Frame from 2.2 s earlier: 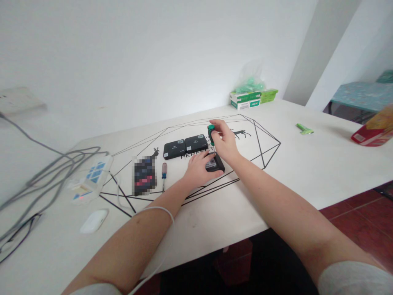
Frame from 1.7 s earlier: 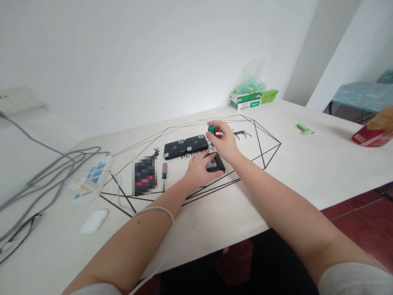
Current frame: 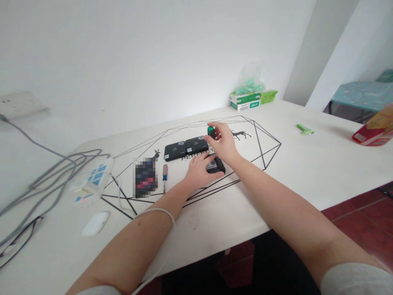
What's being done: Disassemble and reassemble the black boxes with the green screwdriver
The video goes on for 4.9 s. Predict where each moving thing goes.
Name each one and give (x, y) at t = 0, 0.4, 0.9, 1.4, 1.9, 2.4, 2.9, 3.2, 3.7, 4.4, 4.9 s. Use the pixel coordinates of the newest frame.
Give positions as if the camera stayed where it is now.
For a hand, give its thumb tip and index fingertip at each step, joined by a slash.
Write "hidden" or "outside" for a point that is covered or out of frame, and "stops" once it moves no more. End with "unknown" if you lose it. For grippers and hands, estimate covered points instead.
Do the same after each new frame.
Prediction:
right hand: (207, 137)/(207, 125) (207, 136)/(206, 126) (209, 135)/(205, 125) (209, 136)/(204, 125) (210, 136)/(204, 124) (208, 137)/(205, 124) (209, 136)/(206, 123) (209, 137)/(206, 124) (208, 138)/(206, 124) (214, 133)/(207, 125) (213, 132)/(207, 124)

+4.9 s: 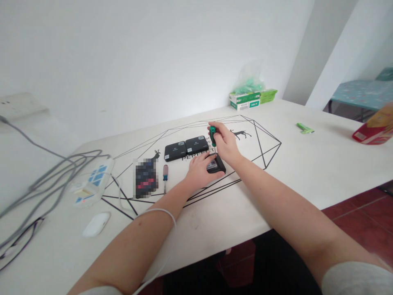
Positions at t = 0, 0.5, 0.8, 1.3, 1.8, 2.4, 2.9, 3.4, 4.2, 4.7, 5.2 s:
right hand: (213, 132)/(207, 124) (214, 133)/(208, 124) (209, 135)/(206, 124) (211, 134)/(208, 122) (213, 131)/(212, 119) (212, 134)/(208, 123) (213, 133)/(207, 125) (215, 131)/(209, 122) (206, 136)/(207, 125) stops

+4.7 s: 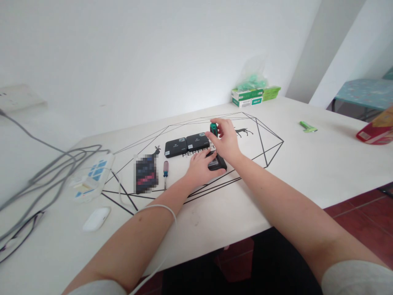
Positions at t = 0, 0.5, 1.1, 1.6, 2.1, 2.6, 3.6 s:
green-handled screwdriver: (214, 131) (214, 131) (214, 130) (215, 130) (215, 130) (217, 128) (228, 124)
left hand: (225, 170)/(219, 156) (225, 170)/(219, 155) (225, 170)/(218, 155) (224, 170)/(217, 155) (225, 170)/(218, 154) (224, 170)/(216, 151) (188, 156)/(190, 158)
right hand: (209, 133)/(210, 121) (209, 133)/(210, 121) (211, 133)/(209, 119) (213, 131)/(209, 120) (212, 131)/(209, 120) (214, 129)/(211, 118) (224, 123)/(229, 113)

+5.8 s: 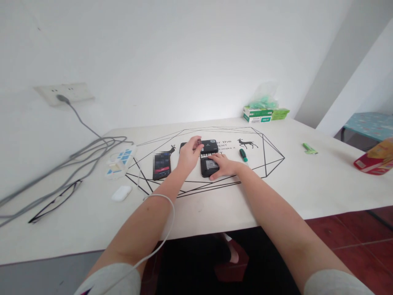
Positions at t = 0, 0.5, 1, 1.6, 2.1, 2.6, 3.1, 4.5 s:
small red and blue screwdriver: (198, 145) (186, 149) (187, 150) (184, 154) (188, 155) (191, 156) (192, 157) (185, 162)
left hand: (201, 146)/(201, 138) (186, 141)/(182, 137) (185, 143)/(180, 138) (188, 151)/(176, 145) (193, 154)/(185, 147) (196, 155)/(189, 148) (198, 156)/(190, 149) (215, 180)/(208, 152)

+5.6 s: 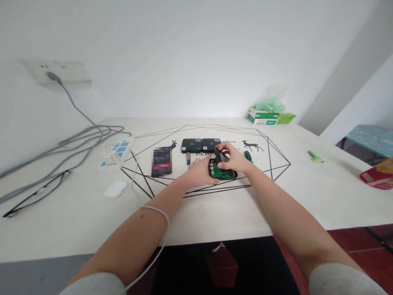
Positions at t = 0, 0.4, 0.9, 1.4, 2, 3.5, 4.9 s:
black box cover with label: (221, 157) (228, 157) (220, 163) (230, 190) (225, 185) (222, 184) (222, 184)
black box base shell: (222, 172) (221, 171) (228, 172) (219, 164) (215, 162) stops
green circuit board: (223, 171) (218, 168) (230, 169) (220, 163) (215, 160) stops
left hand: (218, 182)/(214, 159) (222, 185)/(216, 155) (228, 180)/(223, 151) (229, 212)/(233, 179) (227, 203)/(224, 180) (208, 172)/(207, 163) (208, 171)/(208, 163)
right hand: (217, 165)/(219, 150) (237, 147)/(223, 141) (234, 147)/(223, 144) (223, 172)/(219, 166) (217, 168)/(215, 163) (220, 171)/(219, 168) (220, 171)/(219, 171)

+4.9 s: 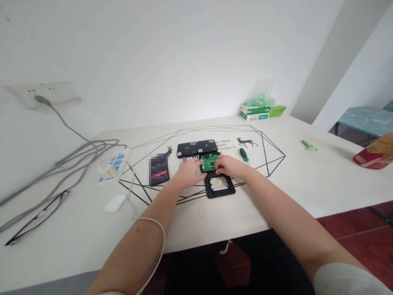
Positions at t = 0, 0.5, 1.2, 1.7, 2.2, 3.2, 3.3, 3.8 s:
green circuit board: (210, 162) (207, 164) (214, 165) (215, 165) (217, 157) (232, 158) stops
left hand: (205, 174)/(204, 165) (204, 169)/(201, 155) (203, 169)/(200, 153) (204, 164)/(208, 158) (205, 160)/(208, 161) (204, 166)/(203, 159) stops
right hand: (217, 172)/(216, 171) (209, 166)/(205, 164) (205, 163)/(202, 163) (209, 161)/(207, 161) (226, 147)/(228, 152) (239, 154)/(239, 152) stops

